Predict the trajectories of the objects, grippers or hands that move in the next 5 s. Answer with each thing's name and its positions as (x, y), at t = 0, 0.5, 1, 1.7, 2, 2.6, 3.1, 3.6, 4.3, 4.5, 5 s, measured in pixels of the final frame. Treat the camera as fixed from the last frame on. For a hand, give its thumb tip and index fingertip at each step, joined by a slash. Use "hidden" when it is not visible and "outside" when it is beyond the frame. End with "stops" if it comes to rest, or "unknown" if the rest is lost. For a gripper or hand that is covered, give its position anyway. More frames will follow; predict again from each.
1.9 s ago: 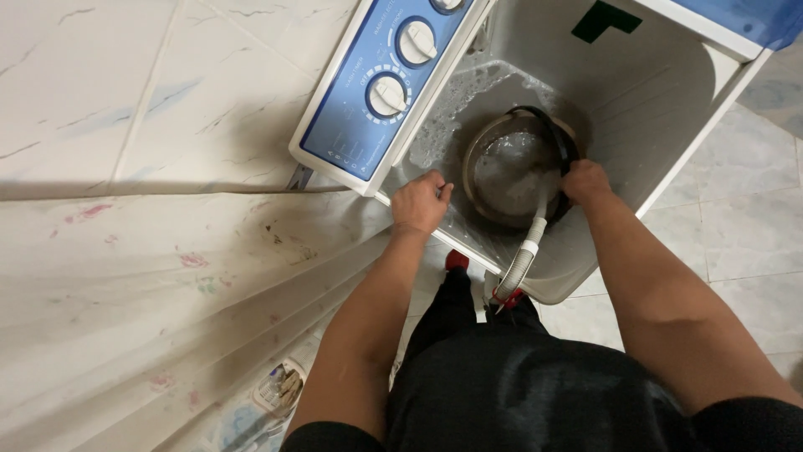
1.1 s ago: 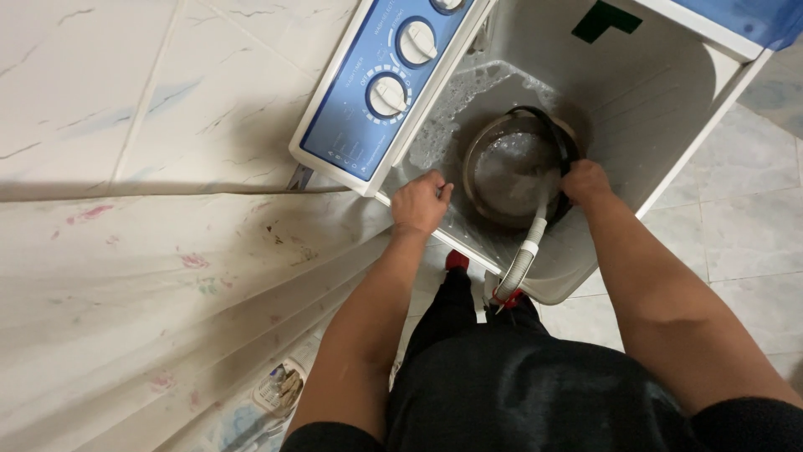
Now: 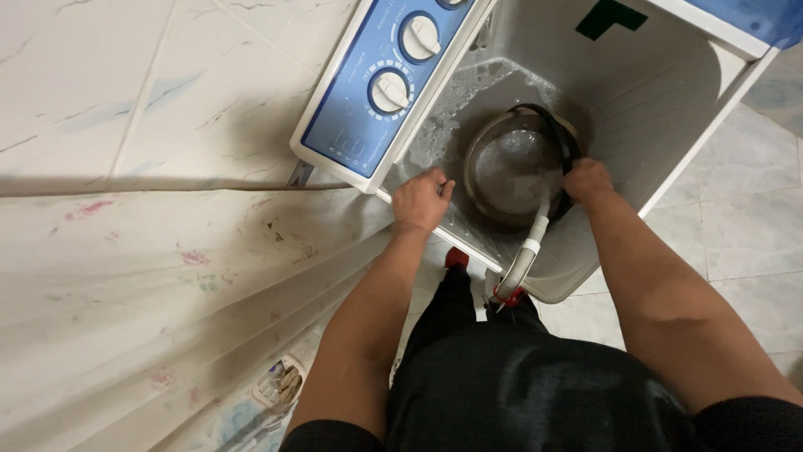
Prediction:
right hand: (577, 187)/(579, 189) (575, 182)/(577, 188) (575, 178)/(574, 189) (571, 170)/(573, 167) (569, 159)/(575, 146) (552, 160)/(561, 167) (554, 154)/(554, 166) (554, 154)/(552, 167) (553, 155)/(554, 172) (551, 154)/(555, 170) (549, 160)/(558, 171)

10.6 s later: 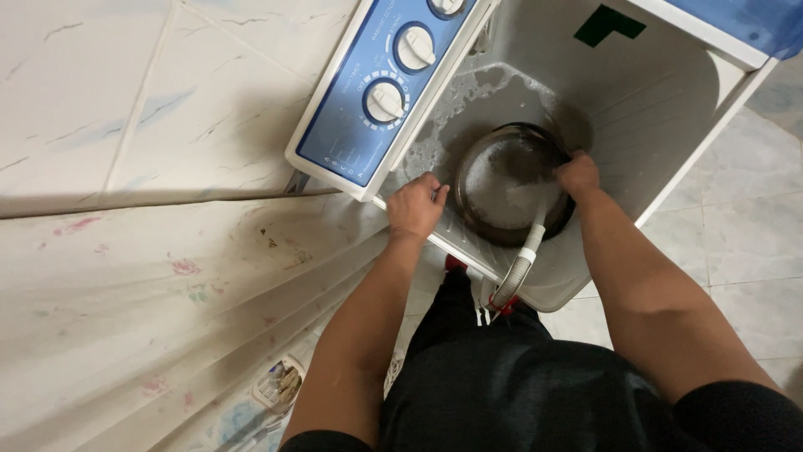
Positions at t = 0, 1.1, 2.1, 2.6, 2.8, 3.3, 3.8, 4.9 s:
brown plastic bucket with black handle: (514, 185) (513, 184) (524, 166) (543, 148) (568, 136) outside hidden outside
left hand: (445, 189)/(435, 190) (444, 189)/(434, 191) (443, 185)/(433, 187) (444, 183)/(433, 184) (446, 184)/(436, 188) (485, 150)/(483, 155) outside outside
right hand: (556, 170)/(568, 161) (551, 171)/(555, 174) (531, 147)/(526, 162) (558, 102)/(551, 132) (584, 92)/(578, 123) outside unknown

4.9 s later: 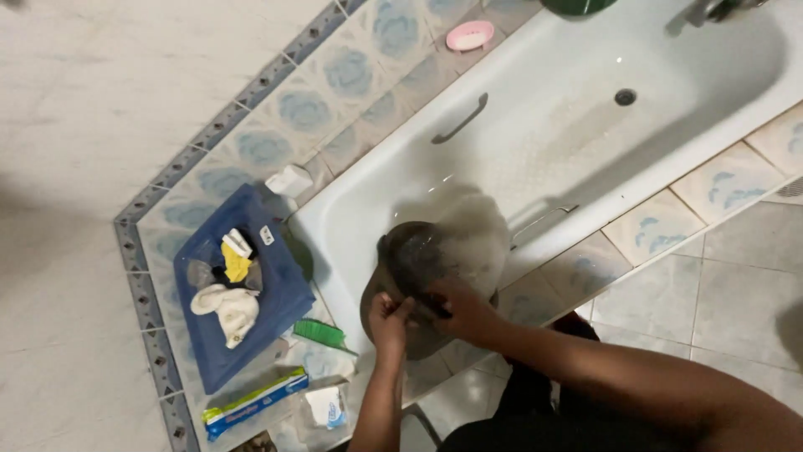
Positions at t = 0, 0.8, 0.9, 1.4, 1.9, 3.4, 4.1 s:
brown plastic bucket with black handle: (420, 289) (429, 221) (426, 215) (422, 194) (446, 252) outside outside
left hand: (407, 302)/(396, 307) (457, 202)/(445, 204) (460, 190)/(451, 192) (492, 158)/(481, 160) (416, 304)/(399, 308) outside outside
right hand: (432, 321)/(423, 288) (473, 255)/(473, 253) (476, 253)/(477, 249) (479, 247)/(492, 235) (481, 316)/(476, 304) outside outside

